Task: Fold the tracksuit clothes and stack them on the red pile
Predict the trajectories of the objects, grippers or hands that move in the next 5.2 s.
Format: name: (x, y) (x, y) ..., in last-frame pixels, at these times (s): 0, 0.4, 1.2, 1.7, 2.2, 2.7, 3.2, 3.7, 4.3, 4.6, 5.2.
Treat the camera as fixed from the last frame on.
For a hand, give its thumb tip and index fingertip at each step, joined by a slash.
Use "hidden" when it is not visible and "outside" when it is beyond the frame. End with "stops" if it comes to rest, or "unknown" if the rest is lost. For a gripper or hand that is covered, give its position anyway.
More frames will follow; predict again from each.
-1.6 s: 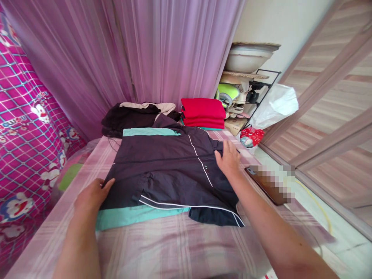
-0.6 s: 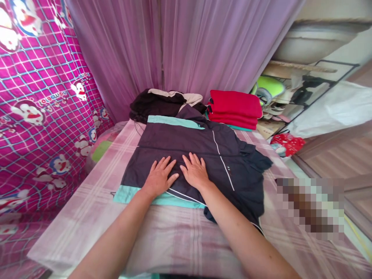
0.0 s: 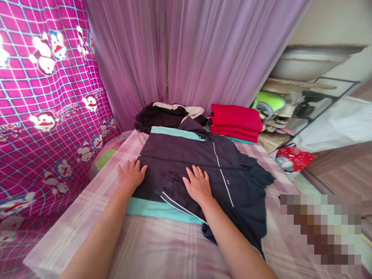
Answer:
left hand: (145, 165)/(140, 159) (176, 154)/(173, 149) (176, 146)/(173, 140) (176, 147)/(171, 141) (175, 147)/(171, 140) (175, 147)/(171, 140) (175, 147)/(171, 140) (175, 148)/(171, 141) (180, 150)/(179, 144) (161, 141)/(154, 137) (148, 136)/(146, 133)
right hand: (184, 177)/(186, 168) (183, 177)/(187, 167) (192, 163)/(191, 158) (214, 150)/(214, 146) (215, 146)/(215, 143) (215, 146)/(214, 144) (220, 144)/(216, 144) (210, 147)/(210, 143) (205, 151)/(205, 146) (205, 151)/(205, 147) unknown

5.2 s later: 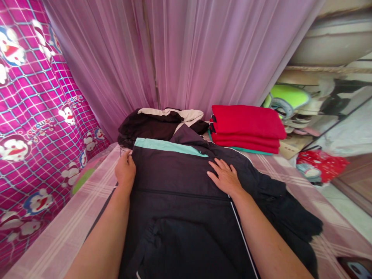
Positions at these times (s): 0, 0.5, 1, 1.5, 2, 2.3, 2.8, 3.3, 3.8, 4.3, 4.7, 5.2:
left hand: (131, 156)/(130, 151) (136, 156)/(135, 158) (134, 158)/(129, 156) (154, 164)/(149, 153) (155, 164)/(149, 153) (155, 163)/(149, 153) (183, 179)/(181, 166) (186, 191)/(183, 167) (185, 190)/(183, 168) (184, 184)/(183, 168) unknown

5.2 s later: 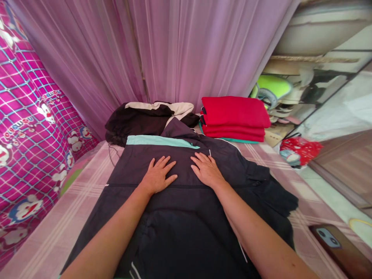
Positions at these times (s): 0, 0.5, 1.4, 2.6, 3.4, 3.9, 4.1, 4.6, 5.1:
left hand: (177, 175)/(176, 162) (169, 173)/(169, 161) (135, 209)/(134, 189) (121, 222)/(125, 206) stops
right hand: (192, 165)/(190, 157) (227, 185)/(227, 173) (221, 205)/(220, 188) (253, 223)/(245, 208) (257, 227)/(247, 211) (258, 228)/(247, 212) (257, 226)/(247, 211) (255, 224)/(246, 211) (255, 223)/(245, 211)

